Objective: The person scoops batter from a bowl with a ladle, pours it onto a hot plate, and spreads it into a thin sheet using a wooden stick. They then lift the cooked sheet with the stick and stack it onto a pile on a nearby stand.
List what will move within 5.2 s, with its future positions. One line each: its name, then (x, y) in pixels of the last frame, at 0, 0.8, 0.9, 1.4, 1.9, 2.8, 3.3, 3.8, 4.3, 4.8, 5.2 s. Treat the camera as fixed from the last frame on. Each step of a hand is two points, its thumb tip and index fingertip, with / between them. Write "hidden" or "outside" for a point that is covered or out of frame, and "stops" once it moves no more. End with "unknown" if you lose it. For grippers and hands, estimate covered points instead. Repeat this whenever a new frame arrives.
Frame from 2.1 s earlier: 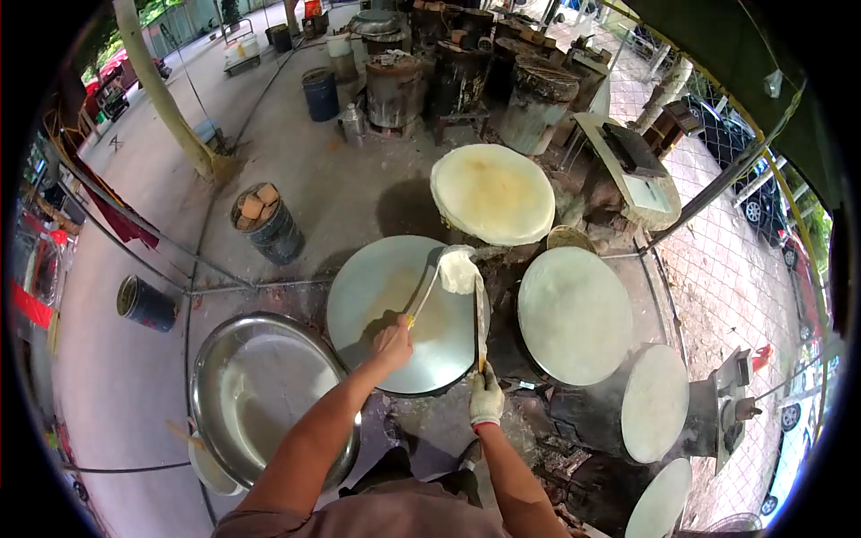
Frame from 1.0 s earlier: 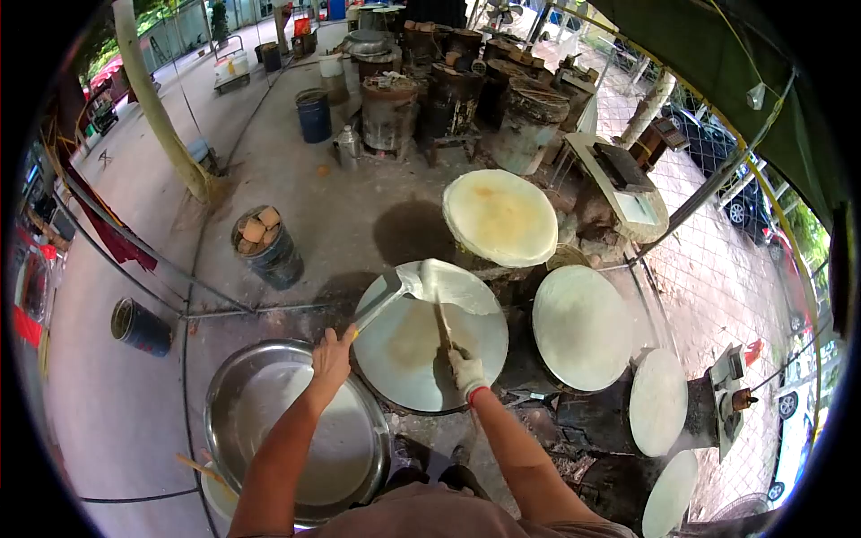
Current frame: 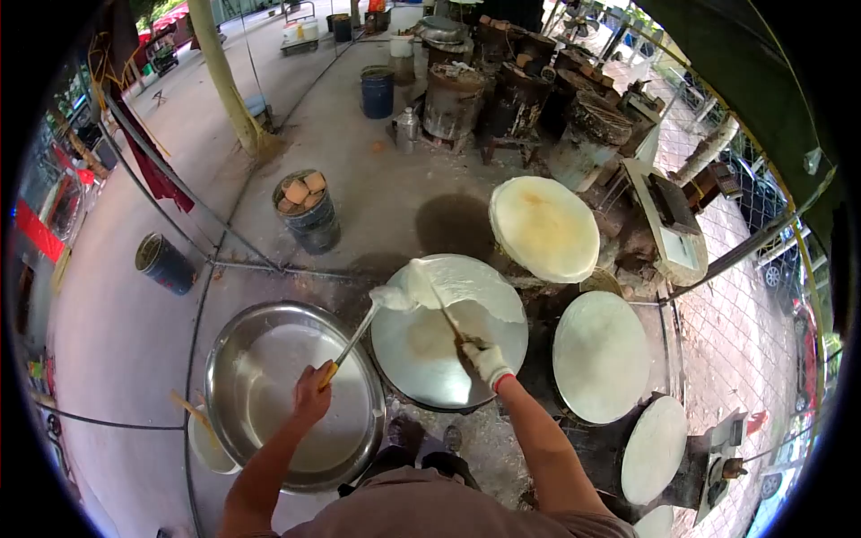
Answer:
metal ladle with yellow handle: (358, 332) (348, 354) (356, 359) (408, 412) (417, 431) (251, 455) (239, 468) (303, 491) (412, 489) (411, 477) (382, 463)
long flat wooden stick: (457, 331) (461, 337) (473, 360) (470, 358) (502, 361) (393, 434) (408, 435) (484, 439) (518, 428) (522, 407) (518, 382)
left hand: (324, 385)/(330, 364) (374, 413)/(373, 407) (380, 418)/(375, 411) (411, 477)/(401, 466) (416, 494)/(406, 480) (275, 510)/(275, 496) (260, 517)/(260, 504) (321, 531)/(326, 522) (422, 535)/(423, 523) (421, 522)/(423, 512) (389, 512)/(394, 502)
right hand: (467, 346)/(467, 343) (476, 341)/(473, 342) (492, 361)/(487, 362) (484, 361)/(488, 365) (511, 366)/(510, 370) (381, 447)/(383, 440) (403, 445)/(403, 443) (478, 453)/(474, 453) (522, 441)/(523, 435) (526, 426)/(527, 420) (526, 393)/(525, 379)

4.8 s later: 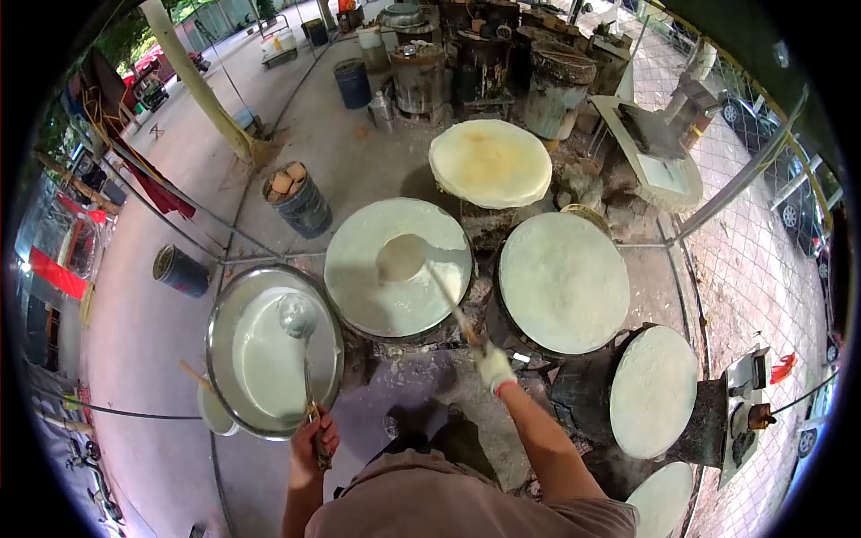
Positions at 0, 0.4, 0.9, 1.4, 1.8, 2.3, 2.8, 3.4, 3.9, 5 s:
metal ladle with yellow handle: (305, 369) (291, 360) (287, 359) (286, 356) (299, 361) (327, 384) (339, 333) (283, 320) (329, 393) outside
long flat wooden stick: (470, 334) (442, 296) (461, 356) (432, 318) (434, 294) (437, 273) (443, 337) (405, 332) (460, 428) outside
left hand: (315, 419)/(321, 411) (297, 412)/(304, 404) (287, 406)/(296, 400) (290, 402)/(297, 395) (312, 406)/(315, 400) (342, 422)/(343, 420) (361, 368)/(360, 376) (289, 371)/(290, 377) (326, 430)/(322, 432) outside
right hand: (475, 353)/(480, 349) (449, 306)/(453, 295) (453, 365)/(457, 351) (431, 314)/(435, 310) (440, 301)/(443, 295) (448, 280)/(447, 277) (456, 351)/(456, 358) (407, 344)/(406, 339) (454, 444)/(458, 436) outside

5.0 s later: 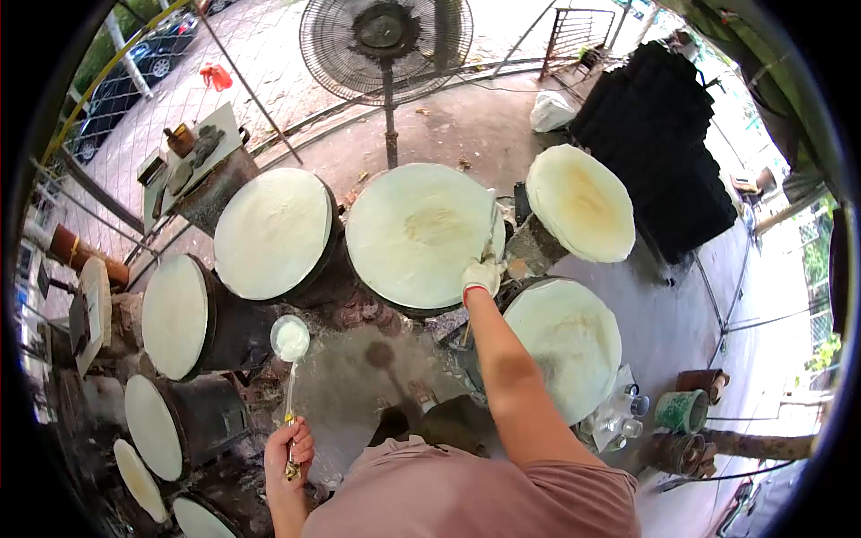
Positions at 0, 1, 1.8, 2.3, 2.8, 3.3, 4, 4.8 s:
metal ladle with yellow handle: (292, 383) (296, 369) (304, 376) (301, 378) (285, 387) (270, 386) (276, 378) (359, 372)
long flat wooden stick: (486, 262) (570, 321) (577, 323) (557, 327) (488, 287) (475, 242) (514, 232) (600, 409)
thin round pancake sheet: (424, 235) (424, 235) (424, 235) (427, 236) (425, 234) (417, 218) (446, 191) (555, 352)
left hand: (292, 425)/(300, 422) (292, 404)/(300, 403) (301, 414)/(308, 412) (300, 412)/(305, 411) (285, 421)/(291, 421) (271, 419)/(276, 417) (277, 411)/(282, 410) (339, 399)/(348, 400)
right hand: (477, 258)/(490, 253) (556, 289)/(558, 291) (562, 296)/(562, 297) (534, 303)/(535, 303) (479, 266)/(486, 272) (467, 212)/(473, 211) (525, 197)/(523, 201) (588, 405)/(587, 403)

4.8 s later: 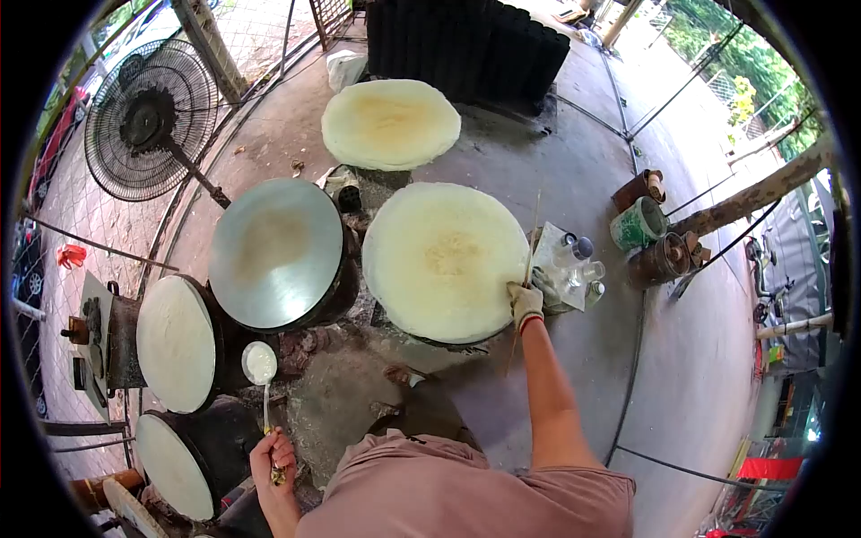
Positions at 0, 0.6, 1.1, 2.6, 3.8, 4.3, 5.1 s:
metal ladle with yellow handle: (266, 401) (266, 420) (260, 419) (280, 389) (323, 515) (324, 513) outside
long flat wooden stick: (526, 280) (529, 280) (513, 113) (312, 413) (367, 534) (367, 524) outside
thin round pancake sheet: (447, 261) (450, 261) (444, 194) (389, 121) stops
left hand: (270, 433)/(276, 429) (272, 448)/(278, 443) (272, 441)/(275, 439) (297, 433)/(317, 425) (345, 536)/(353, 534) (347, 528)/(356, 526) outside
right hand: (510, 284)/(510, 283) (508, 280)/(510, 277) (495, 131)/(496, 131) (312, 415)/(300, 373) (439, 330)/(425, 335) (394, 402)/(393, 409) outside

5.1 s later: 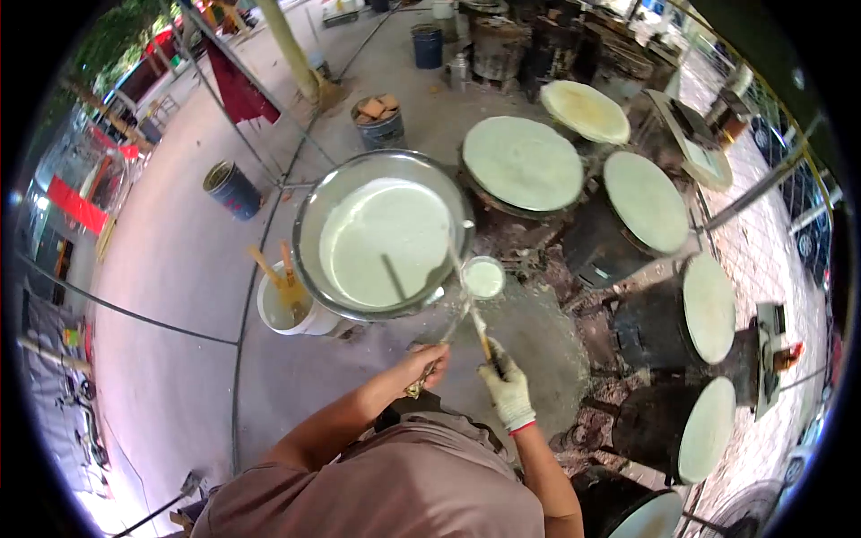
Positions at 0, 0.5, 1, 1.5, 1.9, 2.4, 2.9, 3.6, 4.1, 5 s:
metal ladle with yellow handle: (457, 317) (353, 269) (355, 201) (356, 125) (538, 380) outside outside outside outside outside
long flat wooden stick: (483, 339) (422, 276) (389, 241) (422, 158) (526, 441) outside outside outside outside outside
left hand: (450, 351)/(442, 365) (344, 300)/(342, 297) (352, 225)/(344, 231) (346, 163)/(341, 165) (503, 387)/(489, 379) outside outside outside outside outside
right hand: (483, 368)/(491, 343) (422, 273)/(432, 278) (388, 227)/(383, 235) (424, 168)/(428, 169) (504, 461)/(524, 451) outside outside outside outside outside

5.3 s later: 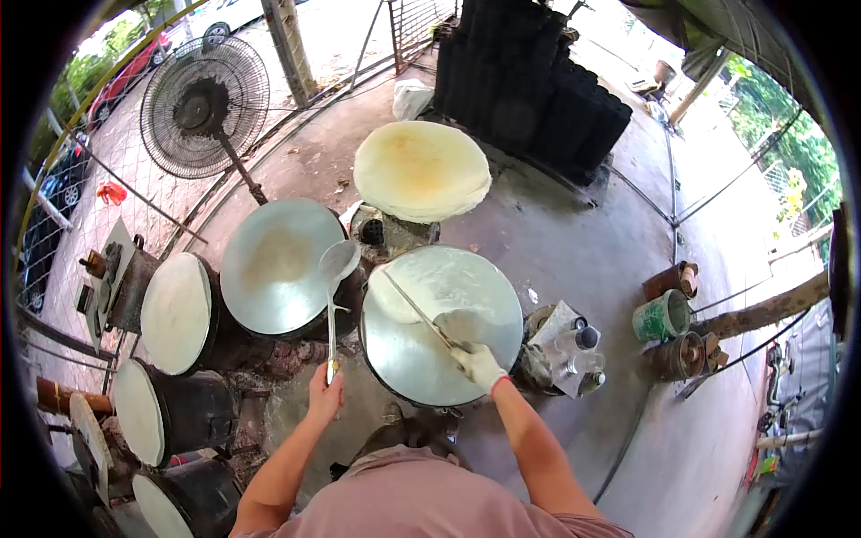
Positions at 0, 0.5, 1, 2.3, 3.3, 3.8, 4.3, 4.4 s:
metal ladle with yellow handle: (331, 312) (330, 364) (382, 406) (293, 430) (300, 488) (414, 517) (427, 500) (419, 497)
long flat wooden stick: (444, 339) (483, 335) (501, 318) (378, 428) (435, 447) (515, 404) (531, 375) (526, 369)
left hand: (340, 377)/(339, 368) (357, 415)/(354, 410) (387, 471)/(378, 459) (315, 499)/(311, 484) (316, 526)/(321, 520) outside (424, 530)/(434, 528) (416, 529)/(425, 527)
right hand: (456, 351)/(453, 347) (479, 331)/(478, 337) (509, 319)/(507, 331) (382, 437)/(377, 436) (437, 461)/(435, 457) (520, 416)/(520, 414) (532, 389)/(533, 383) (522, 384)/(525, 372)

